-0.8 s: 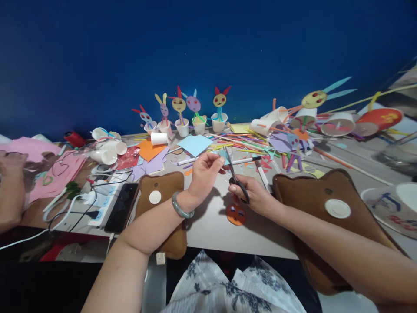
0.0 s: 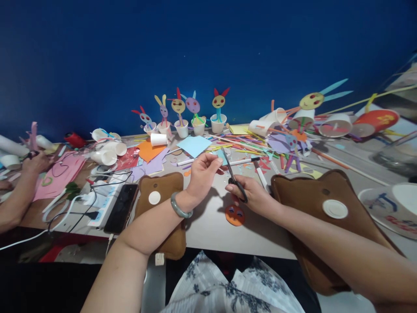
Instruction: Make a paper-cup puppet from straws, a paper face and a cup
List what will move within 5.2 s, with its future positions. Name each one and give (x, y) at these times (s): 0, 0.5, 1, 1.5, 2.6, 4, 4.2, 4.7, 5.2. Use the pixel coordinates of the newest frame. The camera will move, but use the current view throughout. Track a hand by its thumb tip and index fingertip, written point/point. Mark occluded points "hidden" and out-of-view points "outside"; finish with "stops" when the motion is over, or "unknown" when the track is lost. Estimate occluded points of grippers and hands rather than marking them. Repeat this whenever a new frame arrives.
black-handled scissors: (233, 177) (251, 164) (247, 161) (235, 165) (237, 182) (229, 173) stops
small light blue paper cutout: (221, 157) (222, 158) (222, 164) (210, 160) (213, 162) (227, 179) (227, 177) (228, 180) (227, 181)
left hand: (226, 156)/(217, 160) (225, 157)/(217, 161) (225, 163)/(218, 167) (214, 159)/(206, 165) (221, 165)/(207, 161) (236, 181)/(224, 177) (231, 176)/(222, 175) (213, 178)/(217, 176) (192, 190)/(194, 192)
right hand: (220, 185)/(235, 192) (235, 169)/(239, 177) (229, 178)/(236, 177) (227, 182)/(236, 180) (247, 182)/(243, 174) (225, 182)/(234, 183) (227, 178)/(236, 182) (229, 177)/(235, 181) (227, 181)/(233, 185)

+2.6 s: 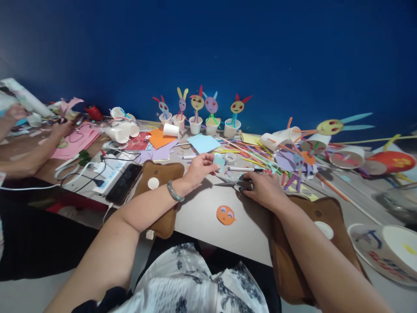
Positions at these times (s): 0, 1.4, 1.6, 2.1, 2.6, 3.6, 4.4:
black-handled scissors: (236, 184) (233, 174) stops
small light blue paper cutout: (219, 161) (228, 178) (228, 177) (227, 180) (224, 180) (222, 181) (218, 185)
left hand: (226, 165)/(213, 159) (236, 183)/(225, 178) (232, 178)/(224, 175) (215, 176)/(219, 175) (192, 182)/(194, 185) (224, 187)/(223, 185) (221, 184)/(221, 185)
right hand: (246, 188)/(243, 180) (225, 182)/(233, 185) (228, 178)/(235, 184) (230, 178)/(235, 184) (227, 181)/(231, 186) (226, 182)/(227, 187) (220, 186)/(226, 192)

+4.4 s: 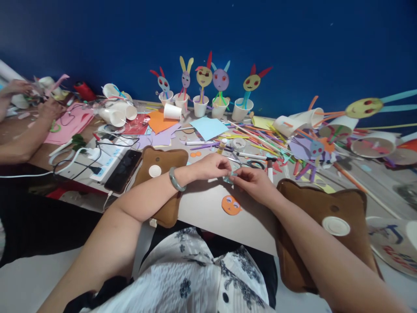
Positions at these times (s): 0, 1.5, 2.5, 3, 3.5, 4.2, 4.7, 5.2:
small light blue paper cutout: (230, 177) (215, 174) stops
small light blue paper cutout: (226, 180) hidden (216, 173) stops
yellow marker: (222, 148) (221, 146) (225, 159) (228, 168) (224, 169) stops
left hand: (229, 173)/(228, 175) (213, 166)/(215, 165) (216, 165)/(220, 166) (216, 168)/(218, 171) stops
right hand: (228, 176)/(233, 181) (219, 154)/(225, 146) unknown

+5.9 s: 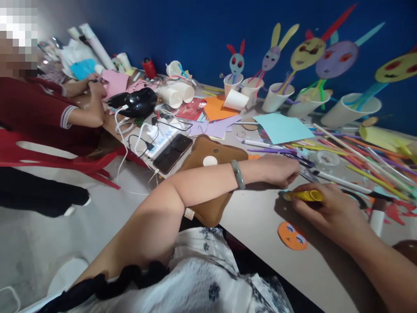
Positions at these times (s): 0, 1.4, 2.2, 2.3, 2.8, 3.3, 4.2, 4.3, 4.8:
yellow marker: (306, 196) (313, 195) (308, 194) (309, 195) (324, 192) (320, 194) (309, 195) (306, 196) (343, 199)
left hand: (283, 182)/(285, 184) (283, 185)/(285, 188) (282, 185)/(285, 187) (282, 184)/(285, 187) (282, 184)/(286, 187) (284, 186)/(285, 189) (284, 186)/(285, 188) (283, 186)/(284, 187) (289, 182)/(294, 187)
right hand: (294, 198)/(295, 195) (297, 197)/(301, 196) (297, 197)/(301, 195) (296, 198)/(300, 197) (307, 193)/(315, 193) (302, 194)/(310, 192) (292, 196)/(299, 195) (293, 198)/(299, 196) (326, 202)/(331, 201)

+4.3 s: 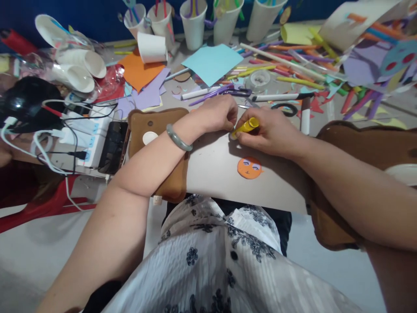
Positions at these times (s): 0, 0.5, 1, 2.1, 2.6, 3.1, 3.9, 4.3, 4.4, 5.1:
small light blue paper cutout: (235, 136) (235, 136) (245, 132) stops
yellow marker: (247, 127) (273, 114) (264, 122) (269, 119) (263, 126) (264, 125) (260, 124) (267, 121) (263, 122) (264, 124)
left hand: (229, 127)/(231, 128) (232, 121)/(239, 123) (238, 125)/(242, 129) (235, 127)/(234, 135) stops
right hand: (238, 135)/(242, 130) (262, 124)/(265, 121) (256, 130)/(257, 127) (257, 128)/(259, 125) (256, 133)/(257, 131) (254, 134)/(256, 131) (252, 133)/(254, 130) (255, 130)/(256, 131) (254, 131)/(254, 129) (255, 134)/(258, 130)

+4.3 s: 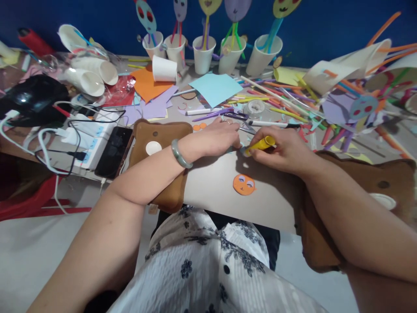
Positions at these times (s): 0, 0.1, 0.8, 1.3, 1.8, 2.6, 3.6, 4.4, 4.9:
yellow marker: (261, 144) (258, 145) (259, 147) (258, 147) (270, 142) (256, 147) (247, 147) (252, 143) (244, 147)
right hand: (251, 150)/(251, 151) (250, 151)/(250, 149) (250, 154)/(254, 151) (251, 153)/(253, 151) (258, 150)/(260, 148) (248, 153)/(250, 150) (239, 152)/(237, 149) (240, 149)/(243, 147) (236, 152)/(237, 151)

